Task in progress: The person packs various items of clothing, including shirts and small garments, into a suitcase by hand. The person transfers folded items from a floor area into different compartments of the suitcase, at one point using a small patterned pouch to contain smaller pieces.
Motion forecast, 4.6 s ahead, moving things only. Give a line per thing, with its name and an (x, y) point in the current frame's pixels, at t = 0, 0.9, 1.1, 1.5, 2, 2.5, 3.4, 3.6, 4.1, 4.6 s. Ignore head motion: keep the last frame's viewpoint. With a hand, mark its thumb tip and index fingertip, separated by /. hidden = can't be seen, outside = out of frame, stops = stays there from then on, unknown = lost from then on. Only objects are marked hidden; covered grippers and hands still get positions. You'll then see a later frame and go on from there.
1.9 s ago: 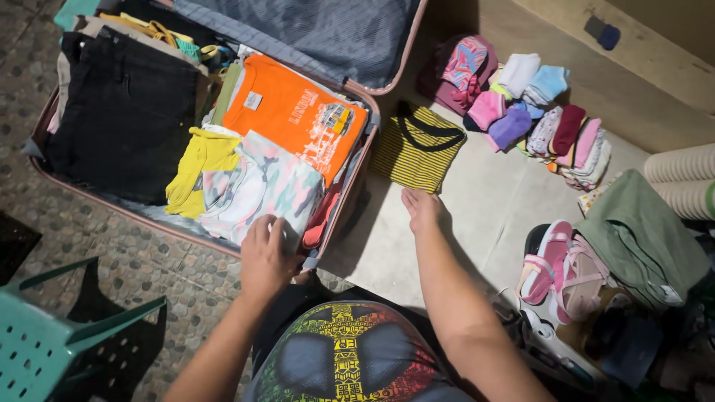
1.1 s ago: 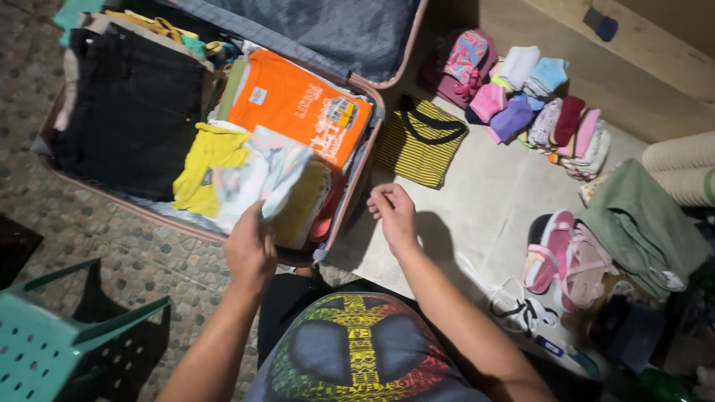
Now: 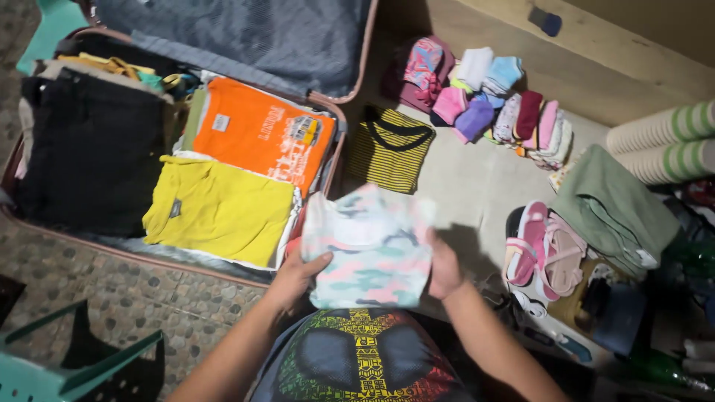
pastel camouflage shirt: (368, 249) (399, 148) (396, 153) (398, 147) stops
plain yellow shirt: (220, 210) (220, 210) (220, 210) (220, 210) (214, 206) (248, 227) (298, 242) (320, 226) (361, 210) (193, 190)
left hand: (325, 251)/(321, 230) (371, 187)/(365, 155) (355, 235)/(359, 212) (247, 237)/(229, 243) (277, 251)/(265, 237) (223, 269)/(219, 247) (281, 259)/(277, 241) (293, 245)/(295, 229) (324, 203)/(337, 190) (194, 236)/(185, 216)
right hand: (429, 231)/(388, 226) (402, 172)/(418, 158) (403, 175)/(418, 161) (299, 185)/(297, 167) (277, 191)/(286, 184) (299, 185)/(271, 210) (317, 227)/(304, 218) (342, 216)/(335, 204) (401, 191)/(409, 191) (260, 193)/(266, 166)

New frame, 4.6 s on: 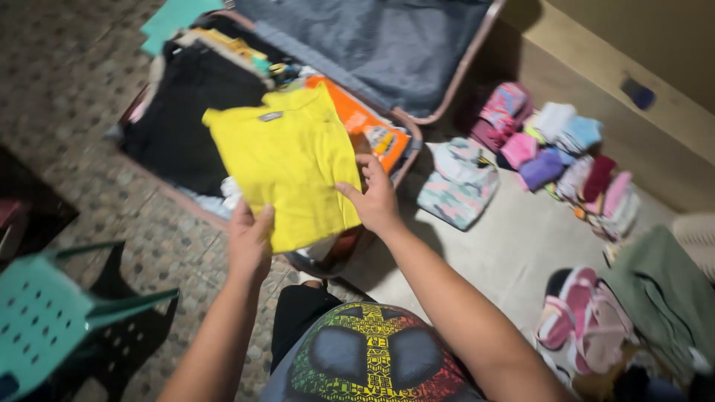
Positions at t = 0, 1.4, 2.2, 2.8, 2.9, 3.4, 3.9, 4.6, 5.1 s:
plain yellow shirt: (286, 165) (293, 189) (571, 167) (479, 173) (475, 172) (464, 180) stops
white New York shirt: hidden (283, 180) (283, 180) (283, 180) (283, 180) (301, 187) (296, 177) (513, 165) (472, 170)
left hand: (271, 206)/(267, 186) (289, 225)/(294, 232) (459, 175)/(468, 136) (369, 247)/(374, 231) (333, 241)/(329, 226) (291, 229)/(283, 226) (281, 222)/(262, 201) (474, 167)/(484, 143) (430, 235)/(430, 218)
right hand: (339, 186)/(350, 163) (342, 190)/(331, 189) (513, 198)/(520, 176) (458, 213)/(465, 212) (459, 214)/(464, 215) (457, 206)/(473, 201) (321, 198)/(344, 197) (532, 173)/(558, 150) (457, 214)/(478, 194)

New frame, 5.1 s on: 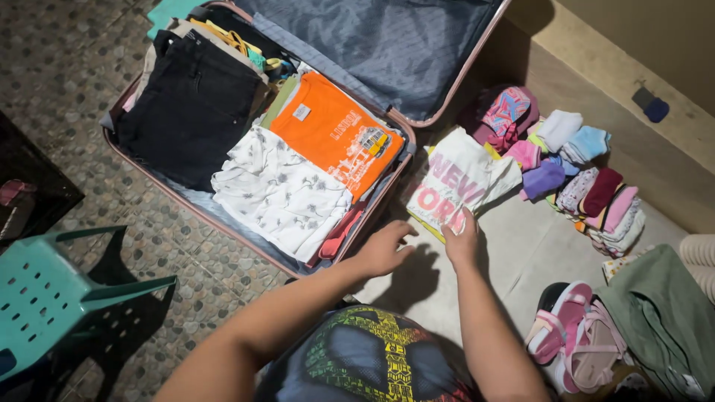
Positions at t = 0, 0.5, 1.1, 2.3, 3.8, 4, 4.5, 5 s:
white palm-print shirt: (279, 194) (272, 192) (259, 189) (479, 170) (452, 179) stops
plain white shirt: hidden hidden (290, 220) (290, 220) (290, 220) (290, 220) (256, 193) (249, 191)
left hand: (410, 249)/(412, 231) (306, 252)/(297, 236) (273, 233)/(274, 224) (431, 203)/(436, 193) outside (350, 273)/(374, 251) (299, 248)/(300, 246) (259, 240)/(259, 230)
right hand: (443, 227)/(465, 207) (384, 194)/(392, 178) (328, 188)/(332, 180) (475, 225)/(480, 215) (349, 199)/(351, 179) (312, 206)/(313, 178) (318, 195)/(317, 186) (298, 210)/(321, 198)

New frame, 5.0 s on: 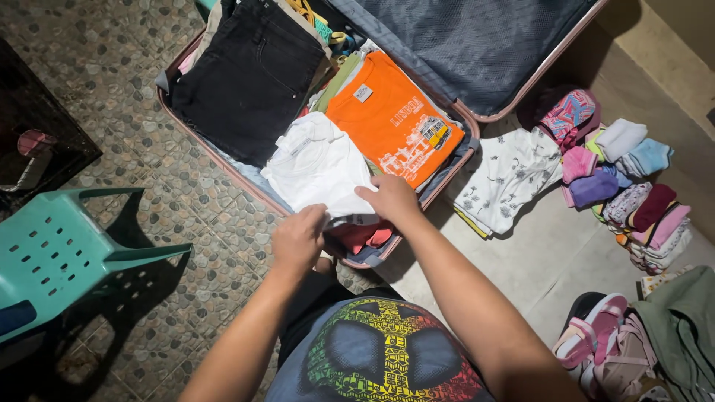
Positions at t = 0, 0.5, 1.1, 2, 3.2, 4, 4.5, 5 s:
plain white shirt: (321, 168) (349, 179) (559, 200) (512, 178) (530, 176) stops
white Baguio City shirt: hidden (313, 166) (313, 166) (313, 166) (473, 245) (547, 245) (552, 247) (570, 238)
left hand: (321, 217)/(322, 208) (297, 189)/(316, 184) (517, 187)/(525, 156) (455, 245)/(461, 232) (456, 258)/(493, 250) (486, 275)/(512, 266) (485, 280)/(501, 270) (395, 229)/(390, 220)
right hand: (356, 191)/(375, 182) (366, 175)/(362, 153) (598, 218)/(588, 181) (497, 219)/(510, 218) (513, 251)/(503, 233) (555, 287)/(556, 284) (544, 290)/(551, 294) (479, 219)/(488, 208)

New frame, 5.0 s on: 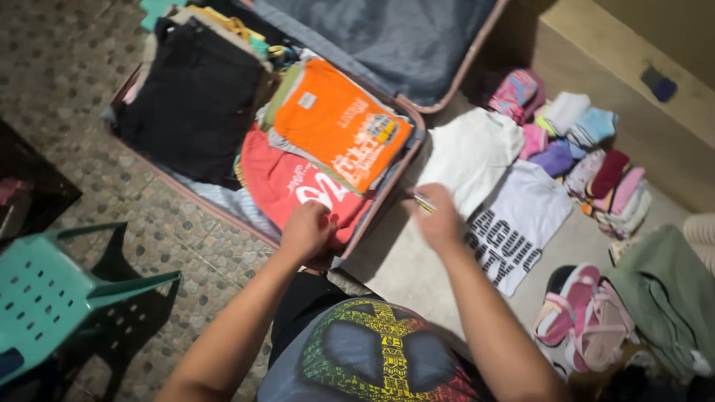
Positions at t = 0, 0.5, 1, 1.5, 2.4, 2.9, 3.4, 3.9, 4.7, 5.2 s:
orange printed shirt: (341, 123) (334, 117) (328, 108) (315, 153) (509, 283) (529, 228) (523, 227) (539, 231) stops
gray lettered shirt: hidden hidden hidden (341, 115) (341, 115) (341, 115) (341, 115) (333, 122) (337, 182) (360, 250)
left hand: (333, 223)/(327, 215) (330, 211)/(325, 208) (341, 187)/(347, 194) (315, 193)/(323, 185) (483, 263)/(492, 235) (460, 249)/(459, 243) (450, 239)/(445, 228) (372, 186)/(365, 172) (311, 201)/(310, 205) (334, 223)/(350, 223)
right hand: (410, 202)/(416, 190) (369, 183)/(364, 153) (364, 160)/(367, 155) (345, 180)/(355, 171) (540, 282)/(534, 267) (519, 269)/(532, 266) (505, 269)/(522, 261) (452, 209)/(476, 192) (369, 162)/(362, 165) (387, 224)/(382, 200)

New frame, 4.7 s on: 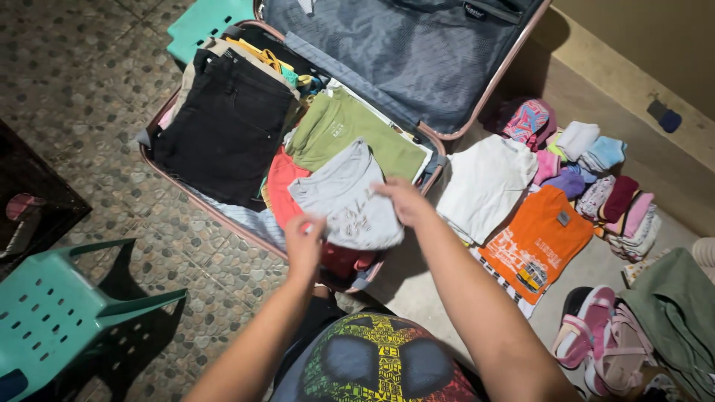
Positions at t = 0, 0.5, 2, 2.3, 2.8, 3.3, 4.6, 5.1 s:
gray lettered shirt: (346, 201) (373, 262) (535, 251) (542, 250) (544, 243) (544, 243) (544, 243) hidden
olive green shirt: (355, 134) (355, 134) (355, 134) (355, 134) (341, 144) (349, 149) (600, 244) (527, 256)
left hand: (322, 219)/(321, 223) (347, 238)/(361, 239) (471, 259)/(468, 251) (463, 272)/(472, 266) (377, 210)/(369, 193) (348, 207)/(346, 200) (560, 250)/(573, 224) (465, 269)/(468, 260)
right hand: (376, 182)/(368, 185) (397, 237)/(390, 215) (507, 311)/(510, 307) (509, 311)/(509, 309) (482, 236)/(494, 229) (410, 151)/(408, 156) (639, 291)/(658, 268) (522, 309)/(536, 303)

